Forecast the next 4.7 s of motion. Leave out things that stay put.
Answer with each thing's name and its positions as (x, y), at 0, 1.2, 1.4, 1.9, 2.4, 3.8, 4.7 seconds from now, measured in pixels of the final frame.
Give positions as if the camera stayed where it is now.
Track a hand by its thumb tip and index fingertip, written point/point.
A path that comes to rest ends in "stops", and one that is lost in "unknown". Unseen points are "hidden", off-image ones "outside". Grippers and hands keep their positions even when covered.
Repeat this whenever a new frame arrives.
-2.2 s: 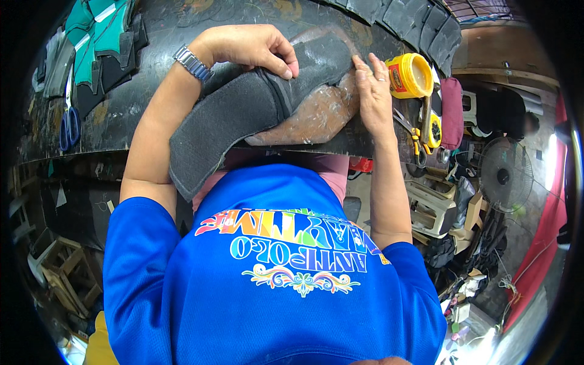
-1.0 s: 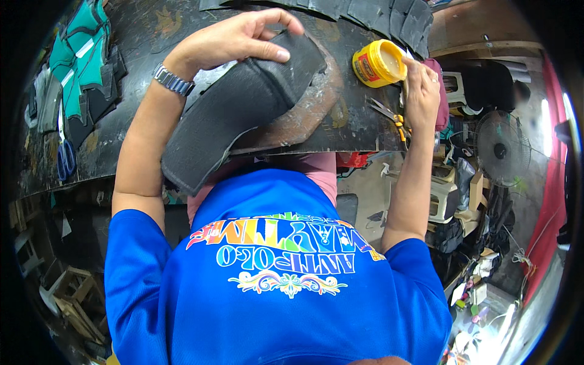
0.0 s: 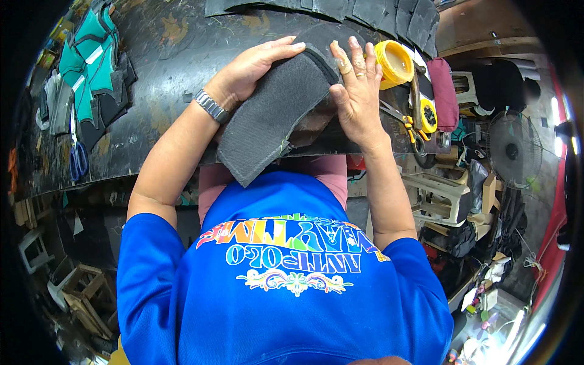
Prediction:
black fabric shoe upper: (283, 96) (290, 97) (310, 71) (300, 69) (294, 72) (300, 62) (301, 61)
left hand: (300, 45)/(296, 42) (302, 46)/(310, 49) (315, 35)/(315, 28) (282, 66)/(286, 44) (265, 94)/(289, 49) (268, 78)/(290, 50) (271, 61)/(288, 49)
right hand: (325, 90)/(332, 47) (303, 153)/(293, 112) (405, 71)/(397, 62) (406, 67)/(413, 91) (288, 122)/(291, 79) (274, 124)/(276, 77) (257, 152)/(257, 99)

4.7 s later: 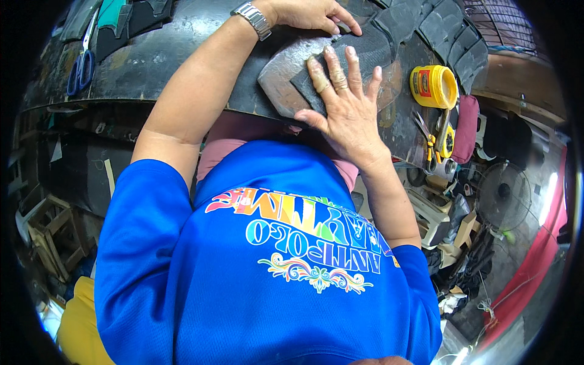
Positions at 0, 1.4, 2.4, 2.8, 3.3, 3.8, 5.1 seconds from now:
right hand: (294, 117)/(312, 65) (338, 146)/(336, 108) (332, 120)/(334, 85) (323, 144)/(317, 106) (297, 136)/(296, 93) (294, 132)/(303, 83) (366, 110)/(383, 90)

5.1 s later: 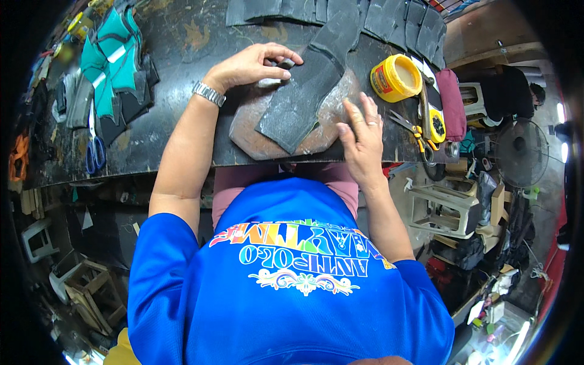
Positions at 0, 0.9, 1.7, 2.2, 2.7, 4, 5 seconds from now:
black fabric shoe upper: (316, 75) (370, 41) (372, 17) hidden hidden hidden hidden
teal shoe upper with white stripe: (109, 64) (109, 64) (109, 64) (109, 64) (116, 59) (133, 39) (168, 24)
left hand: (287, 77)/(298, 60) (335, 44)/(343, 23) (395, 1)/outside (310, 40)/(310, 41) (127, 56)/(109, 58) (132, 37)/(133, 35) (187, 31)/(190, 27)
right hand: (334, 128)/(345, 104) (371, 127)/(397, 109) (370, 133)/(400, 116) (369, 130)/(398, 110) (365, 123)/(392, 101) (363, 122)/(390, 99) (359, 124)/(381, 100)

